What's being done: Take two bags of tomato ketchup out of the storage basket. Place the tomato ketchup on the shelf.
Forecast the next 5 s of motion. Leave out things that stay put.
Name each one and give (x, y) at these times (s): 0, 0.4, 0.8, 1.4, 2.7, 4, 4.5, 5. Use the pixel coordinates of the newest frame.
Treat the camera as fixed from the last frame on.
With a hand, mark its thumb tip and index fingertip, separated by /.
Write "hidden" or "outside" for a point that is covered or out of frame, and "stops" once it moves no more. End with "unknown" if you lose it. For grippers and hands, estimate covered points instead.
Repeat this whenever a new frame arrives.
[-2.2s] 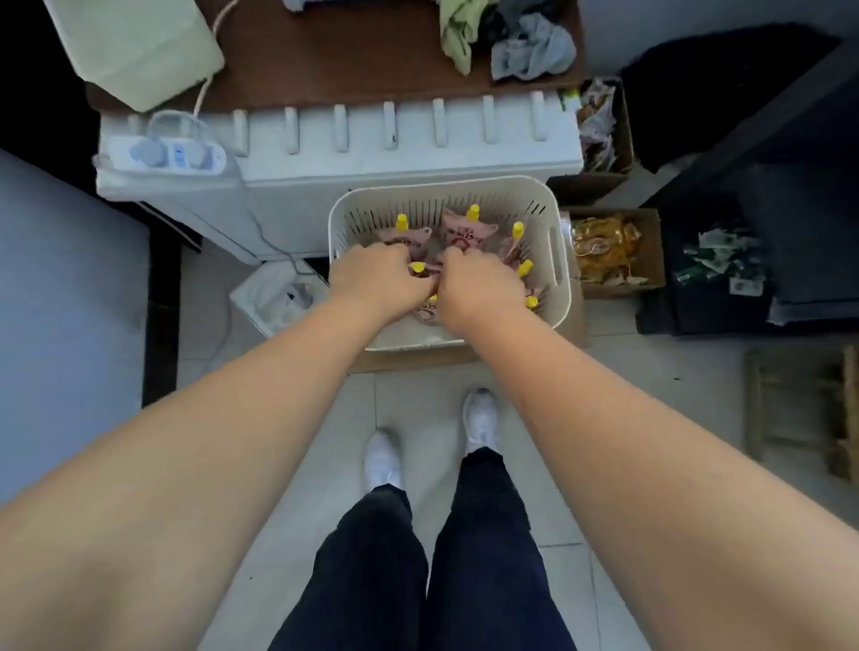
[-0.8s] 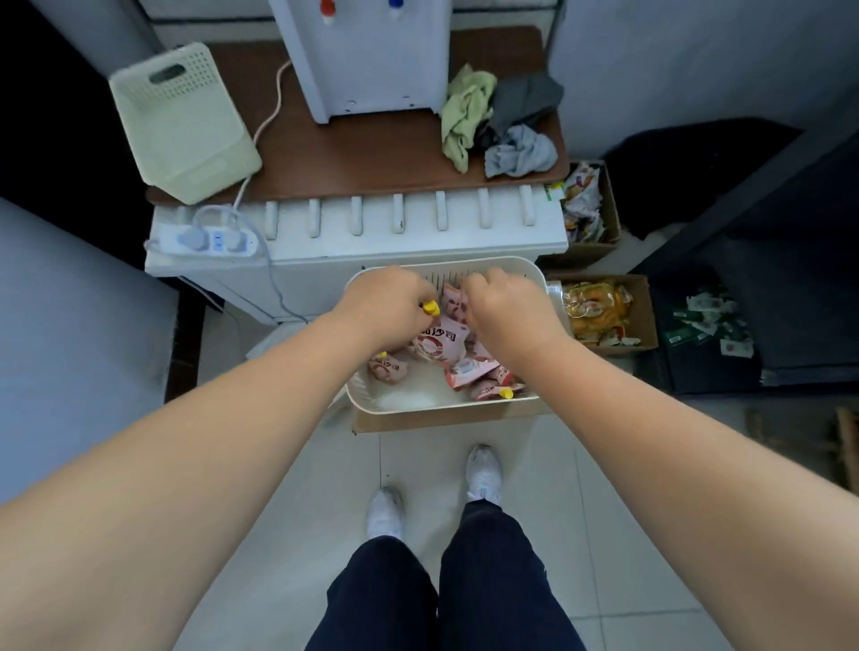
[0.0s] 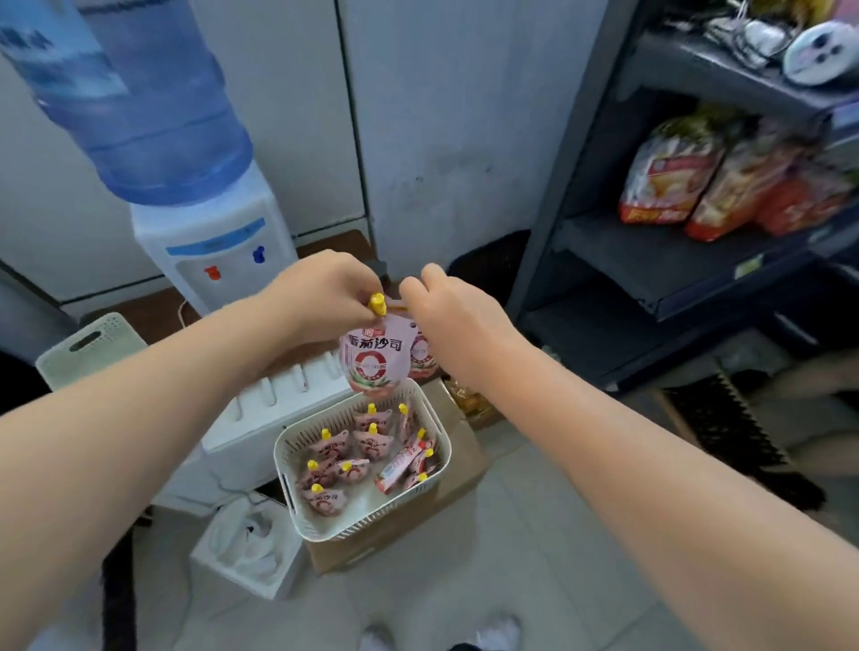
pink ketchup pouch with yellow cap: (374, 356) (599, 334) outside hidden hidden hidden hidden hidden
pink ketchup pouch with yellow cap: (420, 350) (627, 341) outside hidden hidden hidden hidden hidden
left hand: (383, 316)/(375, 317) (625, 292)/(611, 289) outside unknown
right hand: (442, 330)/(417, 302) (703, 312)/(683, 277) outside unknown

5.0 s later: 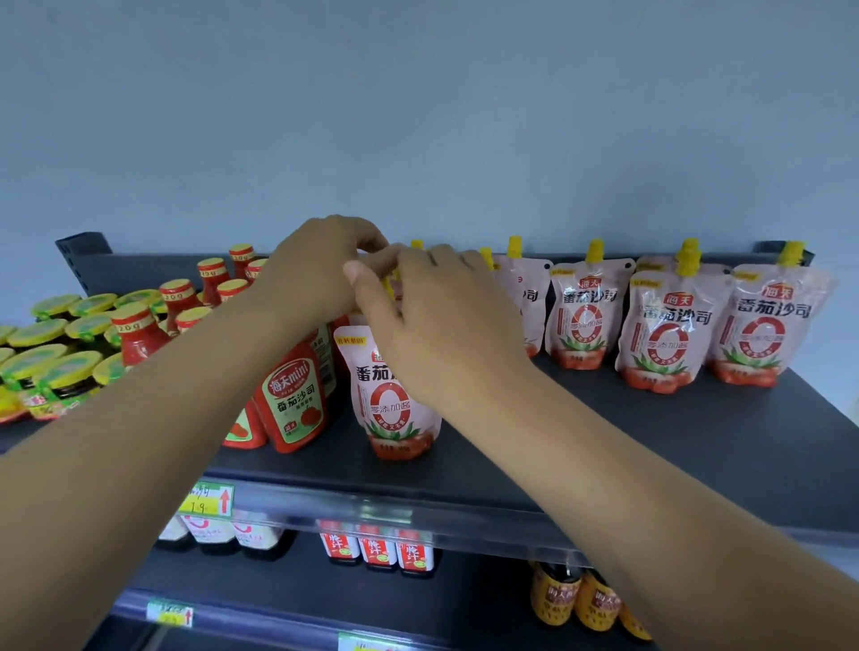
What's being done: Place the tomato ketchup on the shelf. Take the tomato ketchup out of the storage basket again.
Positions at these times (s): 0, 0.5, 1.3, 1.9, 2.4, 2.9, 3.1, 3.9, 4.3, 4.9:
left hand: (399, 248)/(390, 254) (559, 278)/(538, 206) unknown
right hand: (358, 269)/(401, 285) (572, 294)/(625, 226) unknown

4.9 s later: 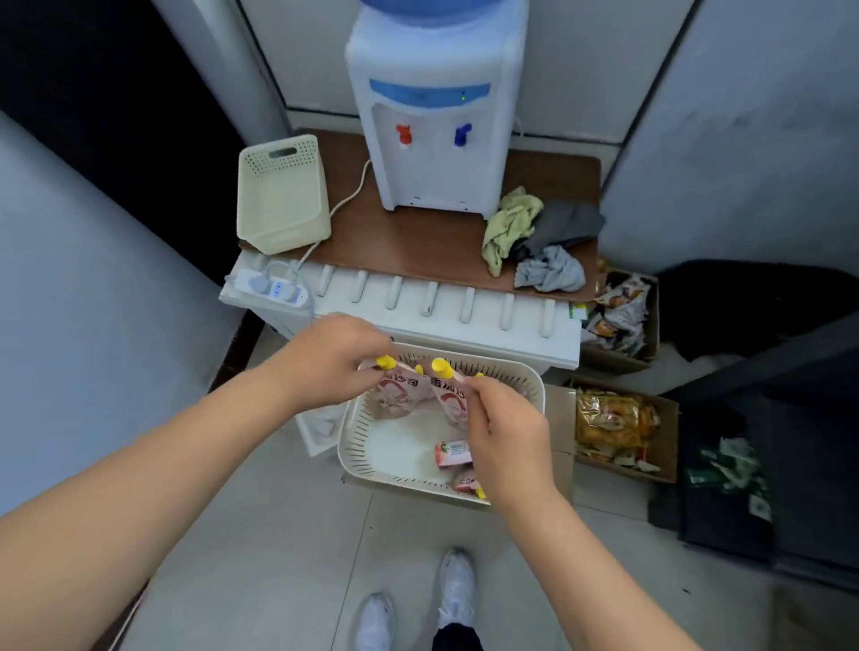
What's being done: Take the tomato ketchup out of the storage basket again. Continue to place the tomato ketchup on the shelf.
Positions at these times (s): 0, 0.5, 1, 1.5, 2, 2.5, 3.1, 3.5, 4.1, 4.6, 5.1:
pink ketchup pouch with yellow cap: (399, 389) (442, 559) hidden hidden hidden hidden hidden hidden hidden hidden hidden
pink ketchup pouch with yellow cap: (454, 399) (579, 624) hidden hidden hidden hidden hidden hidden hidden hidden hidden
left hand: (383, 370)/(390, 367) (449, 589)/(465, 548) unknown
right hand: (475, 394)/(465, 396) (688, 649)/(636, 619) unknown

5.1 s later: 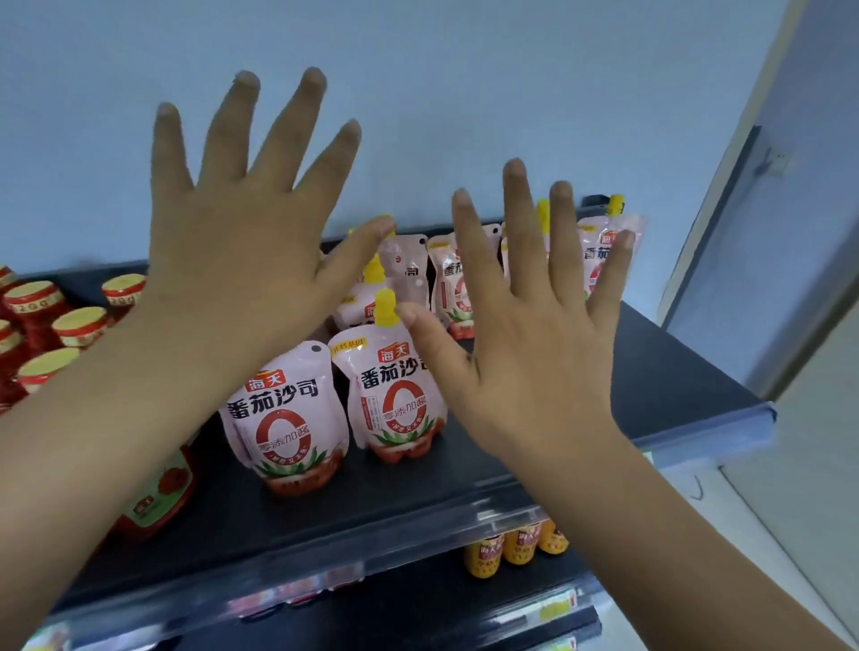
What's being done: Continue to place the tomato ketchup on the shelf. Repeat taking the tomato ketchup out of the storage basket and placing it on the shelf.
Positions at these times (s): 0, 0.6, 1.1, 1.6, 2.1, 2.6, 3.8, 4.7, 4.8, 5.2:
left hand: (384, 219)/(341, 124) (822, 405)/(745, 304) outside unknown
right hand: (414, 294)/(469, 197) outside unknown

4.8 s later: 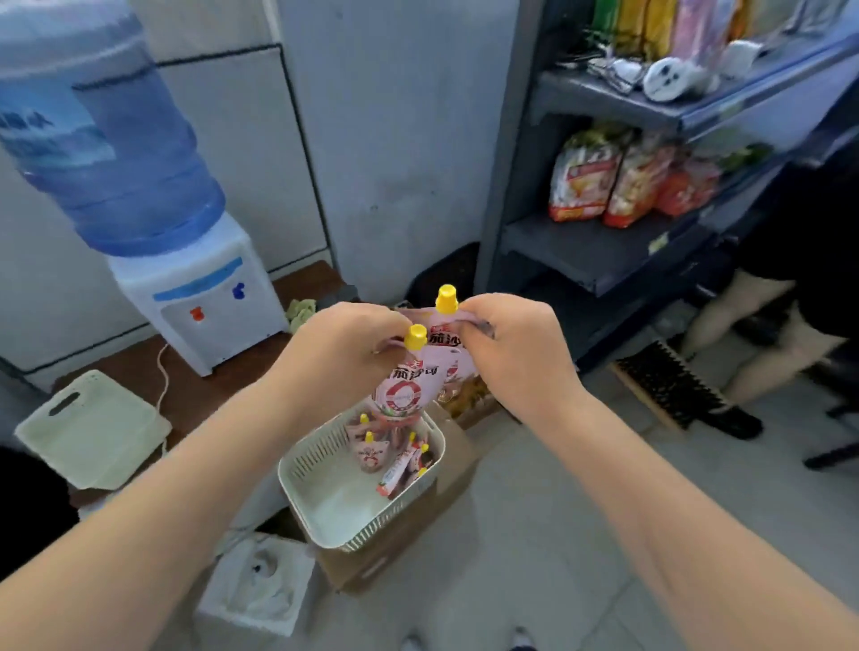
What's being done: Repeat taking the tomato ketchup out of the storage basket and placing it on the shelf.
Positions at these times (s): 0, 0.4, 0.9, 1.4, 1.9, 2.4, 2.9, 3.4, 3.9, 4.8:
pink ketchup pouch with yellow cap: (407, 384) (853, 460) outside hidden hidden hidden hidden hidden hidden hidden
pink ketchup pouch with yellow cap: (448, 346) outside hidden hidden hidden hidden hidden hidden hidden hidden
left hand: (404, 350)/(413, 346) outside unknown
right hand: (461, 319)/(450, 318) outside unknown

